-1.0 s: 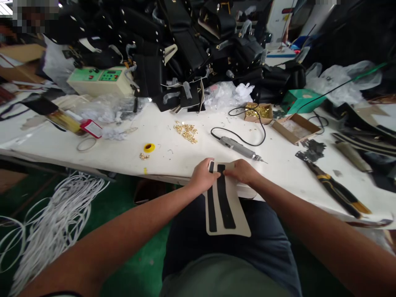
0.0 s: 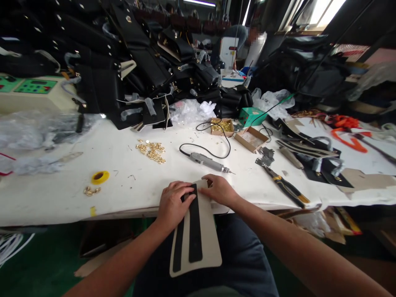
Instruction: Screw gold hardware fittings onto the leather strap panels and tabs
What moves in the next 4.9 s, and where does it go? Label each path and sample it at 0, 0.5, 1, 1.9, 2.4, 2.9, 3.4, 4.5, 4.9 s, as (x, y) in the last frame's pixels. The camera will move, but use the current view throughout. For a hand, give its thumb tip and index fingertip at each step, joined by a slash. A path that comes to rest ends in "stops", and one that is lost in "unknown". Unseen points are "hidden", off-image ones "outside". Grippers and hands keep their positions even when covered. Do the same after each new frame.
beige and black striped leather panel: (195, 229) (194, 227) (194, 230) (195, 222) (194, 217) (193, 215) (193, 217) (194, 218) (194, 224)
right hand: (200, 189)/(202, 183) (238, 150)/(238, 150) (243, 159)/(242, 158) (251, 165)/(249, 167) (238, 156)/(237, 158) (237, 156)/(237, 157) (241, 162)/(241, 161) (247, 167)/(244, 170) (247, 166)/(245, 167)

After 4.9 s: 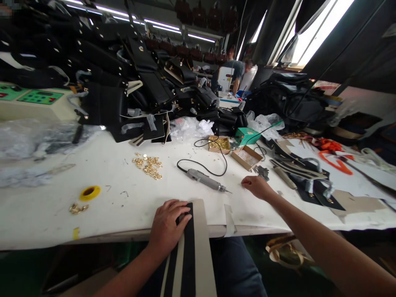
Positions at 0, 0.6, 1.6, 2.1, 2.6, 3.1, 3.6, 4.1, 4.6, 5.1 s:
beige and black striped leather panel: (189, 251) (189, 245) (190, 246) (192, 259) (195, 257) (196, 259) (198, 261) (198, 263) (197, 260) (198, 256)
left hand: (187, 214)/(190, 210) (187, 216)/(190, 211) (187, 216)/(190, 211) (190, 218)/(191, 212) (192, 217)/(191, 212) stops
right hand: (244, 184)/(242, 186) (221, 159)/(220, 160) (219, 159)/(220, 160) (221, 157)/(223, 159) (209, 170)/(210, 172) (192, 213)/(192, 215) stops

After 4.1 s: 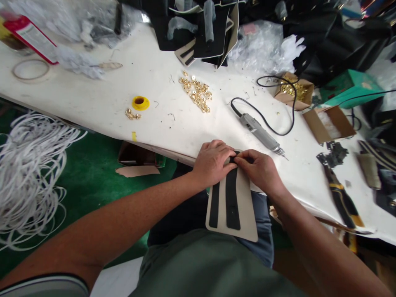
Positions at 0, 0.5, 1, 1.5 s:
right hand: (236, 158)/(237, 161) (235, 157)/(240, 160) (237, 157)/(237, 161) (257, 139)/(265, 130)

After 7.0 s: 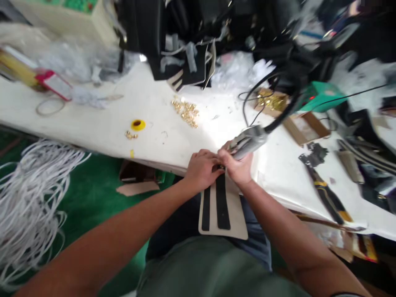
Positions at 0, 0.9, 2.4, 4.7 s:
beige and black striped leather panel: (222, 202) (225, 192) (179, 218) (210, 205)
gray electric screwdriver: (244, 145) (231, 143) (236, 147) (236, 147)
left hand: (222, 170)/(222, 163) (215, 172)/(215, 158) (186, 203)/(186, 188) (218, 197)/(218, 193)
right hand: (216, 149)/(225, 157) (232, 150)/(234, 138) (174, 198)/(176, 201) (224, 191)/(217, 193)

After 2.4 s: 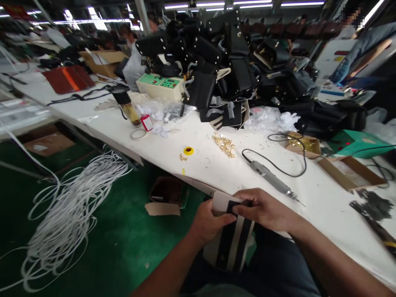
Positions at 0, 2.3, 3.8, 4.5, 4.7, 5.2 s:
beige and black striped leather panel: (231, 231) (259, 227) (272, 236) (275, 227) stops
left hand: (236, 218)/(231, 207) (267, 220)/(262, 220) (270, 225)/(271, 218) (274, 230)/(272, 221) (275, 231)/(273, 222) (276, 237)/(275, 226)
right hand: (232, 208)/(229, 213) (277, 211)/(265, 216) (288, 226)/(286, 226) (285, 230)/(290, 216) (286, 230)/(293, 217) (287, 234)/(290, 221)

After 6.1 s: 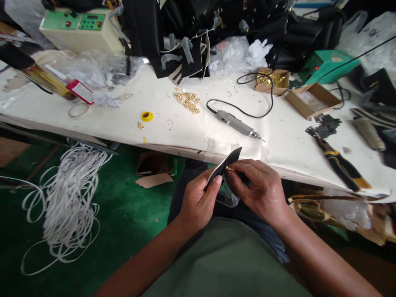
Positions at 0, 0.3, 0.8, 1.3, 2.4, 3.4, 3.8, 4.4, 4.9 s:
beige and black striped leather panel: (223, 168) (223, 169) (225, 166) (227, 168) (229, 180) (224, 175) (224, 174) (223, 174) (220, 174)
gold round-head screw: hidden hidden hidden hidden (215, 202) (220, 190) (219, 189) (218, 187) (216, 186)
left hand: (220, 179)/(224, 169) (221, 180)/(225, 170) (222, 183)/(228, 165) (223, 187)/(230, 168) (225, 161)/(221, 150) (226, 148)/(223, 144) (226, 148)/(224, 142) stops
right hand: (231, 174)/(228, 170) (229, 171)/(227, 172) (232, 167)/(235, 169) (233, 172)/(233, 173) (237, 156)/(232, 161) (229, 145)/(236, 149) (230, 146)/(236, 149) (229, 146)/(231, 144) (241, 140)/(243, 134)

